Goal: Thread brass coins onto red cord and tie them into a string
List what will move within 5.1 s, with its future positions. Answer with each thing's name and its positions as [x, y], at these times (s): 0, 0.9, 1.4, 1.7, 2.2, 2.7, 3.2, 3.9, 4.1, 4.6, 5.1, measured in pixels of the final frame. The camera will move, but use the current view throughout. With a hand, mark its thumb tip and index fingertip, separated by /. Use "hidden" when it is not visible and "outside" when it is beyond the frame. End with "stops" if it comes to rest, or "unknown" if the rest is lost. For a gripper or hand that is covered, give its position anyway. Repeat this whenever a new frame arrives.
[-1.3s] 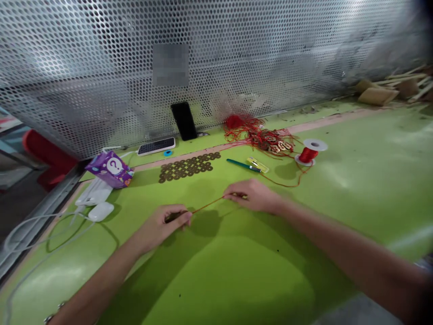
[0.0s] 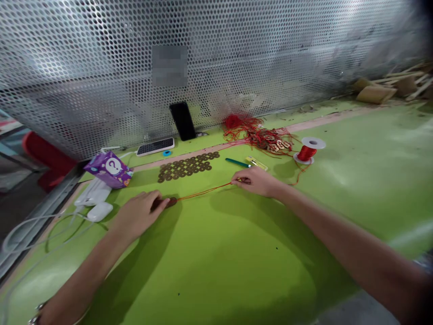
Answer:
brass coin string on red cord: [166, 203] [171, 202] [174, 200] [173, 199] [175, 199] [175, 199] [175, 199] [175, 199] [175, 199] [176, 198] [180, 194]
left hand: [169, 200]/[160, 207] [188, 220]/[182, 197] [192, 225]/[179, 196] [191, 224]/[179, 195] [192, 225]/[183, 196] [192, 224]/[185, 198] [191, 224]/[184, 198] [191, 224]/[184, 198] [190, 224]/[185, 198] [191, 224]/[185, 198] [200, 155]/[199, 156]
right hand: [233, 183]/[231, 187] [237, 180]/[237, 185] [239, 178]/[240, 181] [240, 176]/[240, 179] [241, 176]/[241, 179] [240, 176]/[242, 179] [241, 175]/[243, 179] [248, 163]/[250, 167] [248, 167]/[247, 165] [250, 161]/[248, 166] [239, 162]/[238, 161]

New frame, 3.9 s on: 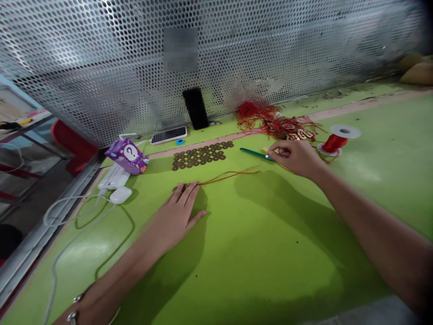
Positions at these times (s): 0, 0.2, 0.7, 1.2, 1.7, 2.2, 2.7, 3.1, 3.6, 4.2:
green utility knife: [256, 153] [255, 153] [258, 150] [259, 148] [257, 142] [259, 141] [258, 138] [264, 141] [260, 138] [261, 137]
crumpled black-and-white wrapper: [214, 123] [214, 123] [214, 123] [214, 123] [214, 123] [214, 123] [214, 122] [229, 126] [233, 137] [240, 158]
left hand: [205, 211]/[198, 185] [205, 211]/[199, 185] [206, 211]/[199, 186] [214, 143]/[212, 145] [214, 126]/[214, 124] [212, 127]/[212, 125] [213, 127]/[212, 127] [223, 118]/[223, 116] unknown
right hand: [267, 152]/[268, 156] [266, 156]/[264, 154] [268, 150]/[265, 156] [258, 150]/[256, 149] [261, 139]/[256, 147] [255, 155]/[254, 147] [254, 145]/[255, 152] [263, 138]/[266, 147] [263, 142]/[259, 148] [250, 158]/[259, 154]

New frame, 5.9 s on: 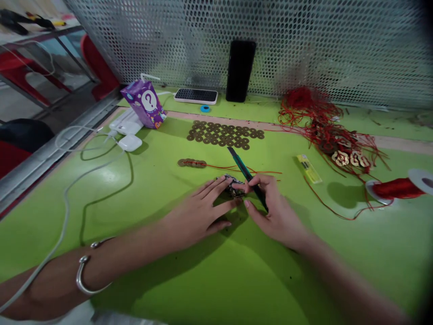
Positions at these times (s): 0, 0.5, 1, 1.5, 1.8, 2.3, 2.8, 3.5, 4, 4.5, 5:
green utility knife: [248, 177] [242, 180] [285, 211] [287, 199] [279, 208] [265, 226] [264, 207] [258, 208] [260, 204] [299, 200] [282, 211]
crumpled black-and-white wrapper: [235, 187] [233, 186] [232, 188] [233, 188] [233, 188] [234, 188] [232, 190] [238, 196] stops
left hand: [229, 224]/[240, 203] [229, 226]/[240, 199] [230, 227]/[242, 199] [231, 228]/[242, 199] [231, 228]/[241, 199] [230, 228]/[238, 202] [229, 230]/[241, 204] [231, 198]/[235, 195] [229, 206]/[240, 186] [232, 210]/[251, 196] [231, 210]/[248, 197]
right hand: [247, 202]/[247, 187] [247, 207]/[243, 187] [262, 199]/[256, 206] [265, 190]/[257, 188] [258, 202]/[247, 197] [253, 216]/[237, 208] [248, 198]/[242, 191] [246, 199]/[241, 196] [244, 204]/[247, 192] [273, 186]/[258, 180] [252, 199]/[245, 198]

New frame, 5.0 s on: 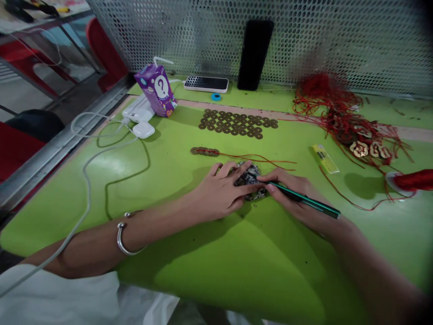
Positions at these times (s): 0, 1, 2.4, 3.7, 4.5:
green utility knife: [299, 197] [304, 194] [306, 199] [319, 199] [319, 198]
right hand: [268, 185]/[259, 185] [271, 181]/[264, 183] [277, 186]/[276, 192] [281, 190]/[279, 194] [283, 191]/[281, 193]

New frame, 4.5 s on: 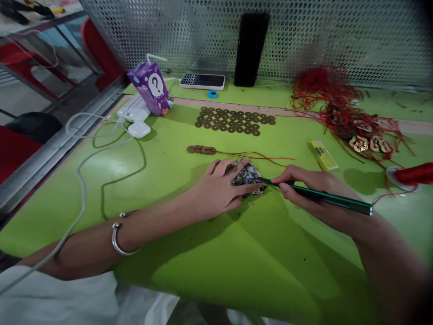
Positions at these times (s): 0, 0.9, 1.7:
green utility knife: [317, 195] [287, 188] [279, 192]
crumpled black-and-white wrapper: [248, 177] [252, 185] [249, 186]
left hand: [244, 198]/[259, 185] [243, 191]/[258, 169] [237, 183]/[244, 177]
right hand: [280, 188]/[278, 190] [260, 181]/[269, 176] [261, 182]/[263, 180]

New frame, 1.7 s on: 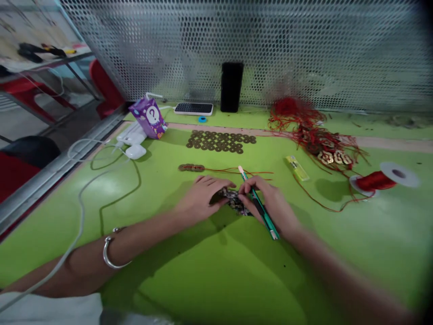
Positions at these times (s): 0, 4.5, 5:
green utility knife: [259, 204] [267, 168] [265, 166]
crumpled black-and-white wrapper: [234, 200] [248, 111] [248, 111]
right hand: [243, 196]/[245, 193] [264, 172]/[259, 169] [261, 173]/[258, 169]

